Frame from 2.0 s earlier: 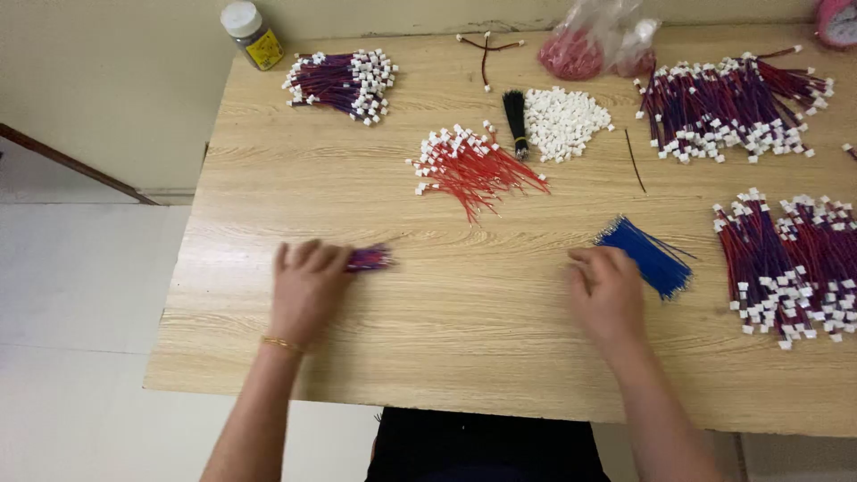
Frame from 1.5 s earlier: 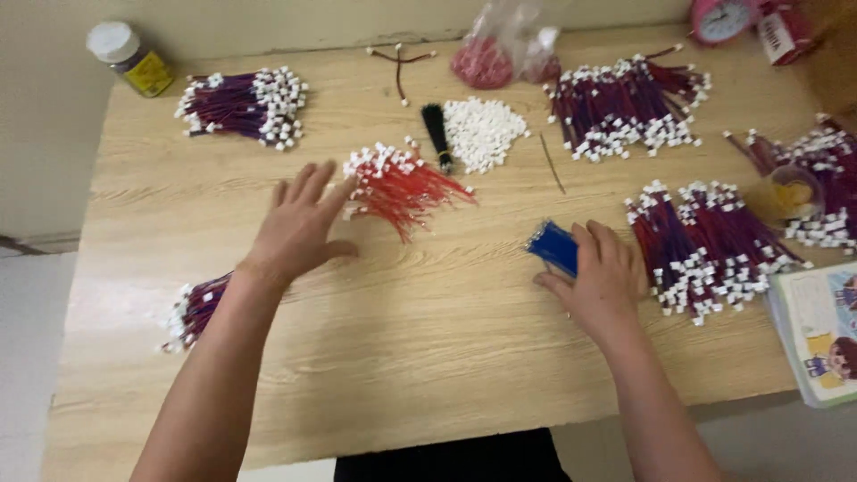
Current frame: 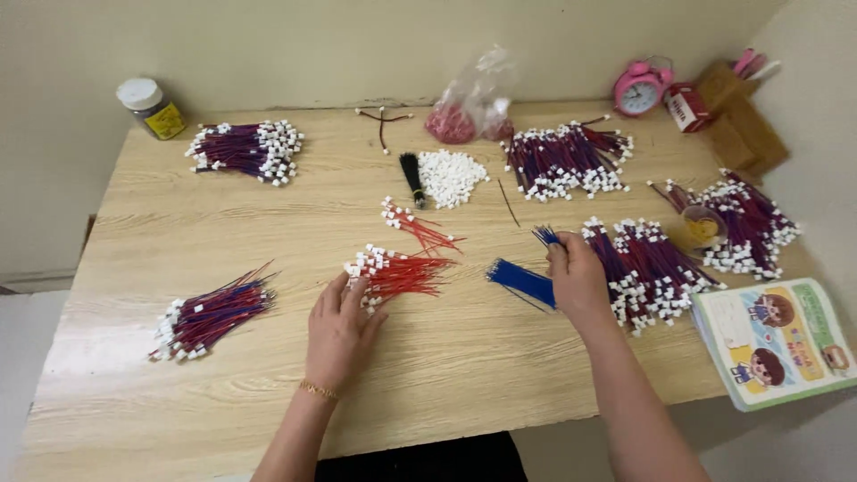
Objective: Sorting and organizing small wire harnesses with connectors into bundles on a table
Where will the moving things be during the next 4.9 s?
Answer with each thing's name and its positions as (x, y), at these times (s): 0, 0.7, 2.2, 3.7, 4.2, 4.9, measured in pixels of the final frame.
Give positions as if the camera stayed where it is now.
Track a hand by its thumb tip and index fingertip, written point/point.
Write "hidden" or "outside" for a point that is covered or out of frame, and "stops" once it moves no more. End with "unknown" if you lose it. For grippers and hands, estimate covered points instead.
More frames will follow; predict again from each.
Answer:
small bunch of blue wires: (552, 242) (444, 323) (416, 353) (414, 351) (414, 351) (464, 292)
red wire with white connector: hidden (394, 297) (426, 328) (396, 350) (398, 358) (412, 364)
left hand: (383, 316)/(366, 281) (375, 318)/(366, 300) (379, 347)/(383, 334) (388, 357)/(389, 344) (389, 361)/(391, 351) (375, 361)/(373, 349)
right hand: (552, 247)/(549, 246) (429, 328)/(427, 328) (407, 352)/(398, 345) (404, 354)/(408, 353) (394, 356)/(402, 356) (462, 295)/(454, 297)

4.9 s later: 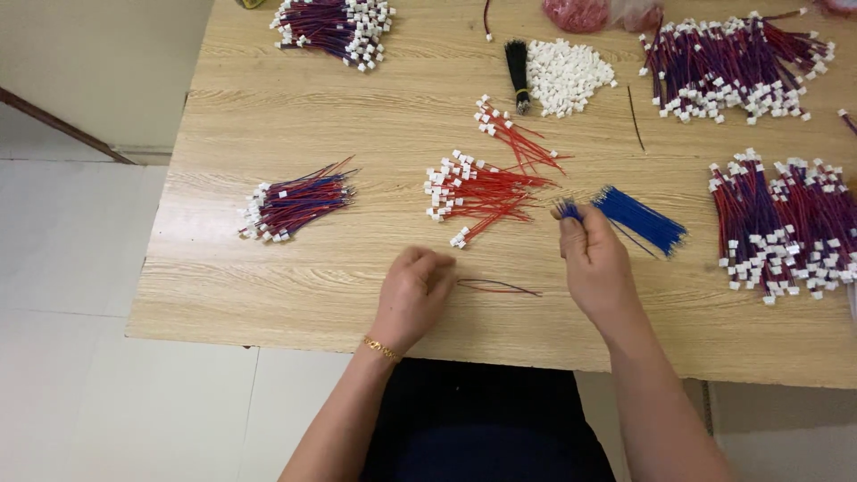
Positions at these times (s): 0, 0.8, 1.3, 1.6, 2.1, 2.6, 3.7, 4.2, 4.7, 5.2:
small bunch of blue wires: (572, 217) (525, 250) (516, 256) (503, 255) (497, 257) (497, 257) (495, 259) (484, 241) (523, 223) (512, 235)
red wire with white connector: hidden (483, 237) (486, 255) (478, 256) (478, 257) (478, 254) (477, 262) (487, 281) (495, 284) (495, 284)
left hand: (453, 275)/(452, 263) (453, 244)/(455, 237) (468, 255)/(469, 241) (462, 253)/(468, 240) (463, 256)/(468, 244) (469, 253)/(472, 243) (470, 261)/(472, 253) (463, 274)/(472, 273) (442, 245)/(439, 229) (435, 230)/(435, 224)
right hand: (570, 219)/(557, 221) (507, 252)/(504, 246) (494, 258)/(496, 252) (484, 256)/(491, 252) (484, 257)/(492, 254) (484, 257)/(490, 250) (482, 262)/(484, 256) (482, 245)/(488, 250) (512, 225)/(506, 226) (507, 240)/(499, 240)

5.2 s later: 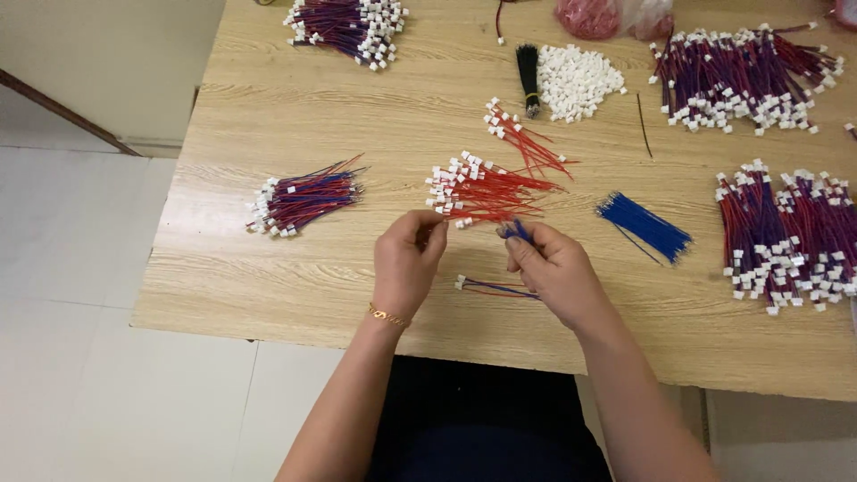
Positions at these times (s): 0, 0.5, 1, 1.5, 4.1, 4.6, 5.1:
small bunch of blue wires: (518, 234) (525, 248) (525, 248) (514, 253) hidden hidden (563, 243)
red wire with white connector: (479, 220) (502, 241) (511, 246) (489, 254) (505, 271) stops
red wire with white connector: hidden hidden hidden hidden (480, 227) (503, 236) (508, 254)
left hand: (441, 228)/(442, 221) (487, 250)/(489, 241) (485, 255)/(487, 250) (472, 247)/(484, 246) (451, 249)/(446, 239) (459, 250)/(456, 241) (472, 256)/(476, 248)
right hand: (513, 239)/(505, 239) (506, 251)/(502, 246) (505, 254)/(508, 248) (501, 260)/(503, 253) unknown

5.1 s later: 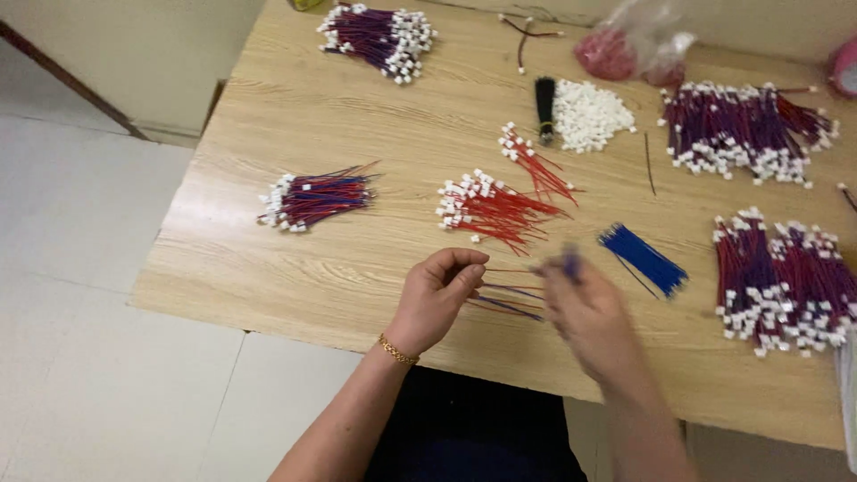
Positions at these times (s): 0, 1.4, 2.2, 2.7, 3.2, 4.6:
small bunch of blue wires: (570, 265) (531, 279) (516, 281) (517, 276) (530, 253) (522, 264)
red wire with white connector: (514, 270) (504, 280) (495, 284) (496, 280) (499, 280) hidden
right hand: (558, 268)/(551, 276) (510, 280)/(515, 279) (504, 280)/(509, 281) (503, 278)/(505, 276) (525, 261)/(517, 263) (513, 267)/(516, 262)

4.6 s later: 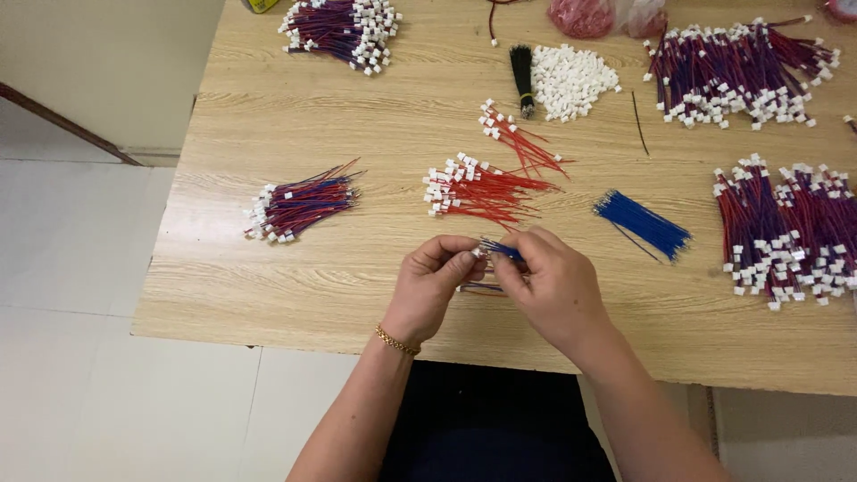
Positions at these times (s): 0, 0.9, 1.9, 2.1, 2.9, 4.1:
small bunch of blue wires: (506, 250) (507, 254) (497, 255) (532, 231) (513, 229) (518, 251)
red wire with white connector: hidden hidden hidden hidden (476, 220) (492, 247)
left hand: (472, 255)/(476, 244) (471, 259)/(476, 248) (478, 262)/(481, 253) (462, 264)/(466, 251) (443, 217)/(440, 209) (473, 248)/(479, 238)
right hand: (496, 254)/(499, 248) (496, 258)/(505, 258) (488, 257)/(498, 258) (523, 228)/(518, 239) (509, 237)/(508, 234) (500, 252)/(506, 246)

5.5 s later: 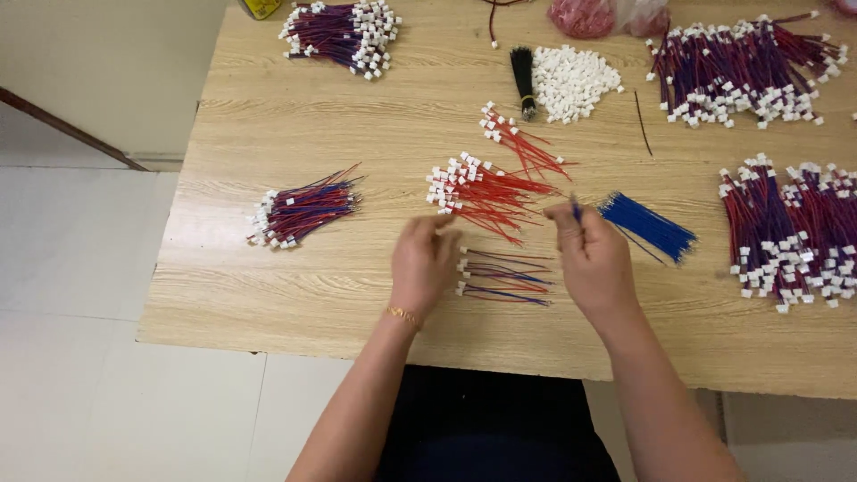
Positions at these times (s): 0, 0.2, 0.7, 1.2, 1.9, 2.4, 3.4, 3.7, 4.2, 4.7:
small bunch of blue wires: (577, 213) (565, 219) (529, 237) (527, 252) (532, 252) (527, 255) (556, 217) (531, 236) (526, 246) (526, 252)
red wire with white connector: hidden (476, 219) (476, 219) (506, 247) (500, 253) (498, 256) (502, 256) (502, 256) hidden hidden
red wire with white connector: hidden hidden hidden hidden hidden hidden hidden (488, 220) (482, 238) (505, 250)
left hand: (459, 232)/(456, 222) (447, 211)/(446, 199) (447, 208)/(445, 202) (495, 246)/(495, 237) (481, 245)/(489, 240) (482, 247)/(491, 243) (454, 221)/(451, 210) (458, 211)/(458, 205) (461, 228)/(467, 213) (485, 255)/(487, 244)
right hand: (556, 214)/(545, 220) (555, 222)/(547, 232) (518, 241)/(516, 236) (513, 255)/(510, 251) (512, 254)/(513, 255) (505, 256)/(511, 259) (548, 219)/(543, 223) (524, 237)/(521, 241) (511, 248)/(511, 245) (507, 258)/(510, 254)

